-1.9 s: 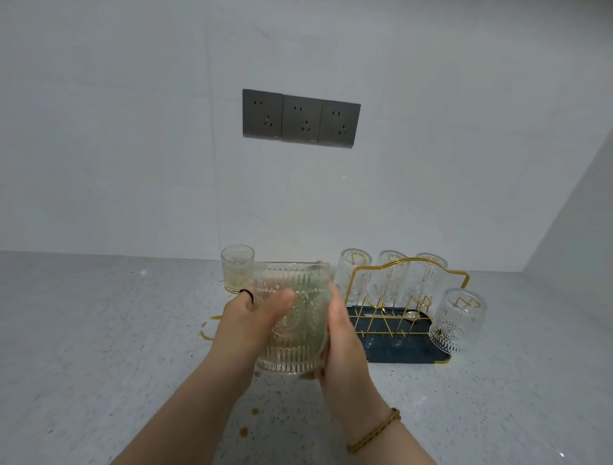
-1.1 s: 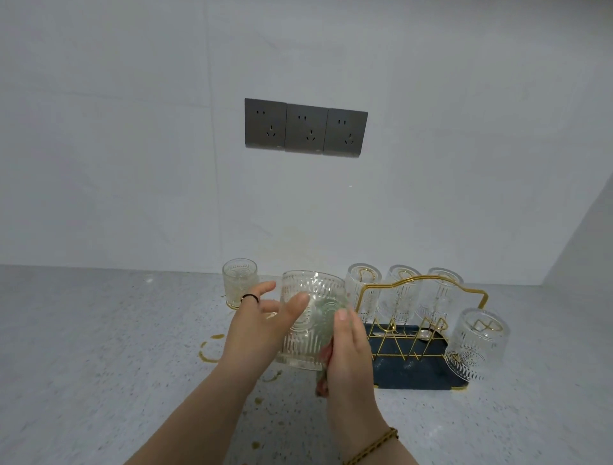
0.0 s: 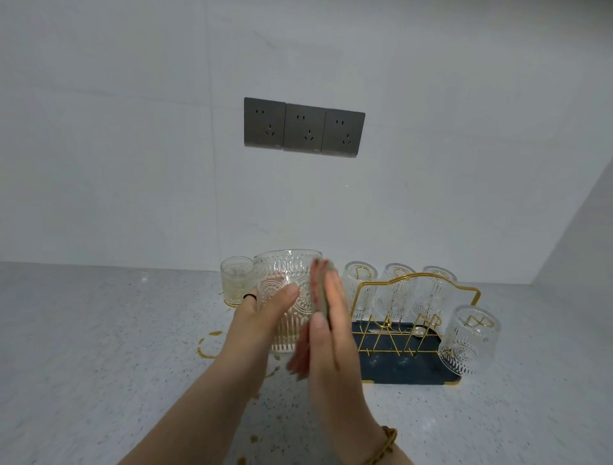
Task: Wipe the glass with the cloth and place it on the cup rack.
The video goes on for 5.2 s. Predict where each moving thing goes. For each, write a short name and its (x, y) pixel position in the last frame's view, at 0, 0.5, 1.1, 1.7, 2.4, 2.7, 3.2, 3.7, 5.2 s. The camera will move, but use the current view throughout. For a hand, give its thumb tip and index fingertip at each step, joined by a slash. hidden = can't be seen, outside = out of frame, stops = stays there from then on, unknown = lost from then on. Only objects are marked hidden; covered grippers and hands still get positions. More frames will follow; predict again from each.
clear embossed glass tumbler: (286, 301) (290, 303) (303, 309) (281, 302) (286, 302) (287, 303) (309, 303) (288, 303) (279, 304)
green and pink cloth: (315, 312) (324, 306) (332, 309) (304, 305) (315, 298) (319, 305) (333, 312) (323, 297) (303, 302)
left hand: (299, 277)/(295, 297) (294, 275)/(296, 280) (273, 288)/(298, 292) (282, 287)/(321, 304) (285, 285)/(322, 295) (283, 272)/(318, 285) (293, 271)/(298, 282) (286, 288)/(320, 298) (296, 278)/(311, 303)
right hand: (303, 303)/(308, 258) (295, 301)/(327, 254) (313, 299)/(339, 260) (284, 309)/(287, 258) (306, 292)/(315, 249) (302, 298)/(321, 254) (327, 296)/(325, 266) (310, 287)/(312, 253) (290, 302)/(295, 253)

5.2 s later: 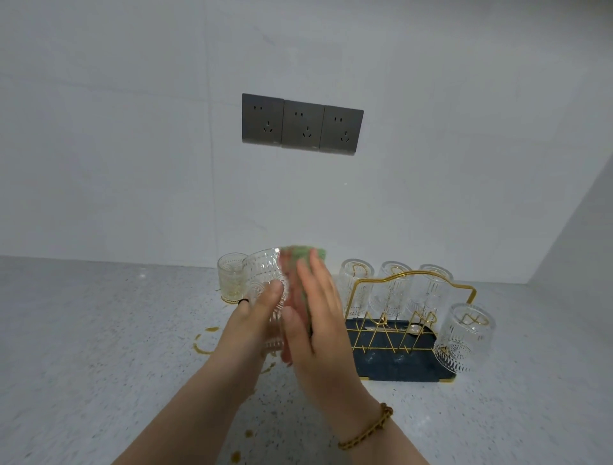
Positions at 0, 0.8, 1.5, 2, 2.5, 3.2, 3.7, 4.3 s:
clear embossed glass tumbler: (273, 299) (269, 296) (292, 305) (267, 296) (268, 298) (278, 301) (269, 303) (267, 302)
green and pink cloth: (296, 297) (292, 299) (323, 298) (286, 302) (289, 303) (301, 296) (292, 304) (294, 306)
left hand: (290, 274)/(306, 299) (276, 274)/(313, 300) (278, 279)/(290, 286) (271, 286)/(308, 320) (283, 283)/(282, 289) (284, 282)/(292, 287) (291, 301)/(309, 314) (285, 301)/(312, 305)
right hand: (283, 297)/(289, 248) (275, 307)/(289, 255) (303, 295)/(321, 255) (275, 310)/(272, 257) (268, 315)/(277, 256) (284, 299)/(297, 251) (285, 305)/(276, 262) (269, 318)/(289, 258)

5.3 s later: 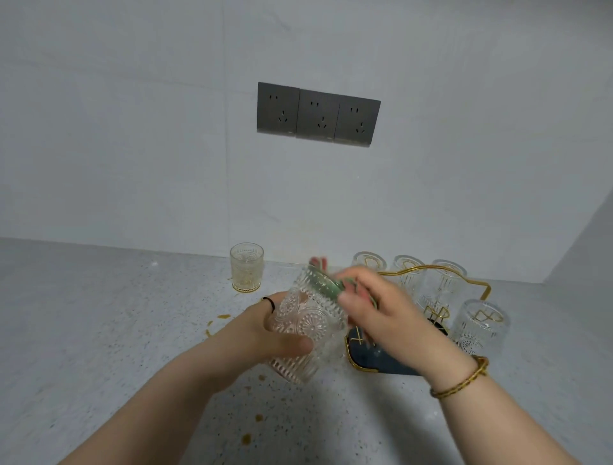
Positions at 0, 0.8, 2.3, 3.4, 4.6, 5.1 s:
clear embossed glass tumbler: (308, 324) (310, 342) (297, 328) (284, 351) (288, 346) (289, 351)
green and pink cloth: (331, 289) (302, 360) (294, 339) (274, 367) (285, 361) (285, 369)
left hand: (315, 351)/(316, 295) (296, 311)/(317, 324) (284, 303)/(300, 305) (268, 317)/(292, 322) (286, 330)/(293, 315) (290, 340)/(298, 336)
right hand: (323, 294)/(324, 289) (295, 360)/(272, 348) (284, 351)/(269, 333) (269, 382)/(265, 383) (281, 366)/(264, 363) (282, 373)/(263, 369)

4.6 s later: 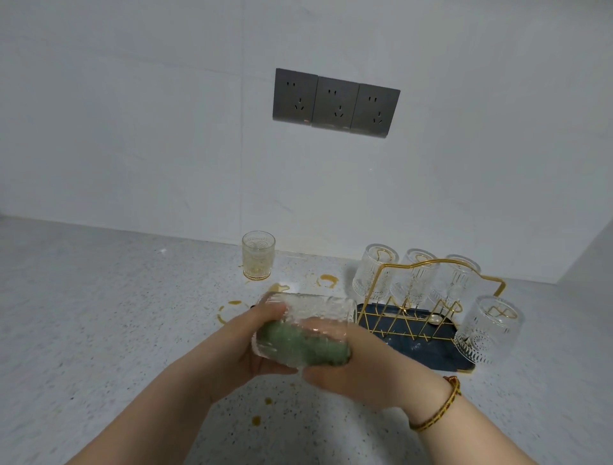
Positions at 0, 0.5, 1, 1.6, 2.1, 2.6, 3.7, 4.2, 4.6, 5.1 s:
clear embossed glass tumbler: (304, 331) (305, 336) (304, 347) (279, 305) (274, 274) (268, 276) (297, 318) (305, 326) (303, 323) (297, 321)
green and pink cloth: (303, 345) (303, 352) (314, 353) (354, 290) (324, 340) (319, 350) (327, 301) (329, 313) (336, 329) (329, 316)
left hand: (303, 315)/(309, 302) (308, 325)/(313, 322) (300, 346)/(306, 331) (281, 324)/(312, 298) (303, 298)/(279, 252) (303, 307)/(268, 254) (315, 360)/(295, 290) (322, 378)/(308, 296) (317, 355)/(293, 283) (265, 290)/(302, 316)
right hand: (298, 349)/(282, 346) (299, 357)/(283, 351) (305, 370)/(300, 357) (366, 270)/(352, 266) (354, 308)/(306, 301) (351, 310)/(299, 309) (332, 261)/(304, 275) (314, 287)/(312, 279) (317, 303)/(331, 320) (319, 282)/(316, 271)

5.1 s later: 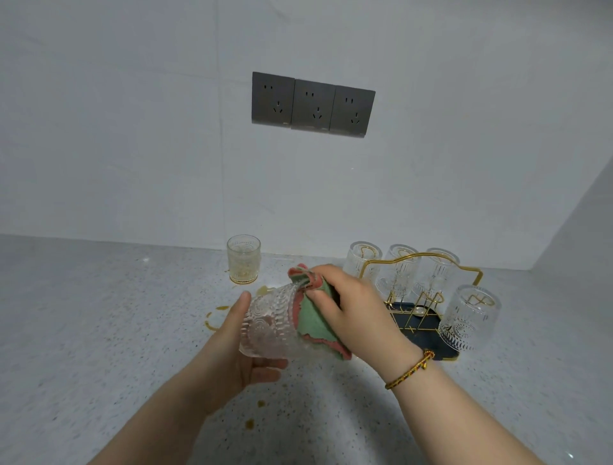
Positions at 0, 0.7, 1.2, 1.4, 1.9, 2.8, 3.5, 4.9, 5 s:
clear embossed glass tumbler: (284, 321) (287, 313) (286, 320) (285, 332) (286, 330) (289, 331) (308, 333) (415, 318) (415, 319)
green and pink cloth: (316, 314) (320, 315) (315, 323) (313, 322) (317, 320) (318, 327) (388, 341) (485, 369) (483, 369)
left hand: (252, 293)/(290, 316) (285, 321)/(280, 286) (276, 314)/(279, 290) (255, 294)/(290, 307) (262, 293)/(286, 300) (278, 336)/(278, 294) (305, 322)/(295, 287) (453, 319)/(440, 277) (454, 319)/(442, 278)
right hand: (304, 282)/(301, 271) (318, 285)/(312, 294) (309, 296)/(303, 307) (307, 293)/(297, 283) (310, 296)/(303, 298) (318, 304)/(307, 304) (395, 316)/(391, 314) (496, 343)/(487, 341) (494, 344)/(485, 342)

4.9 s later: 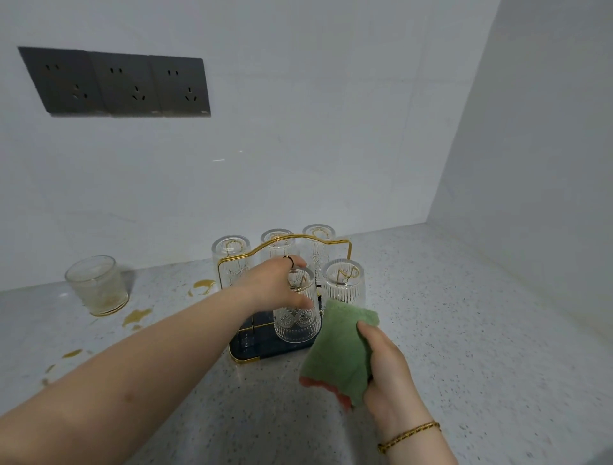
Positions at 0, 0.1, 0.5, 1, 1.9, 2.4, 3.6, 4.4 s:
clear embossed glass tumbler: (98, 286) (98, 286) (98, 286) (98, 286) (100, 283) (89, 287) (26, 346) (44, 334)
green and pink cloth: (340, 353) (339, 353) (331, 355) (194, 356) (136, 309) (145, 313) (76, 336) (55, 311)
left hand: (315, 303)/(306, 258) (316, 303)/(308, 259) (309, 290)/(308, 260) (72, 333)/(74, 330) (112, 289)/(91, 277) (97, 284)/(83, 284) outside/(68, 319) outside/(70, 299)
right hand: (351, 320)/(340, 321) (349, 321)/(339, 322) (342, 321)/(331, 320) (206, 321)/(191, 318) (145, 289)/(133, 286) (155, 290)/(147, 291) (58, 315)/(33, 307) (76, 276)/outside

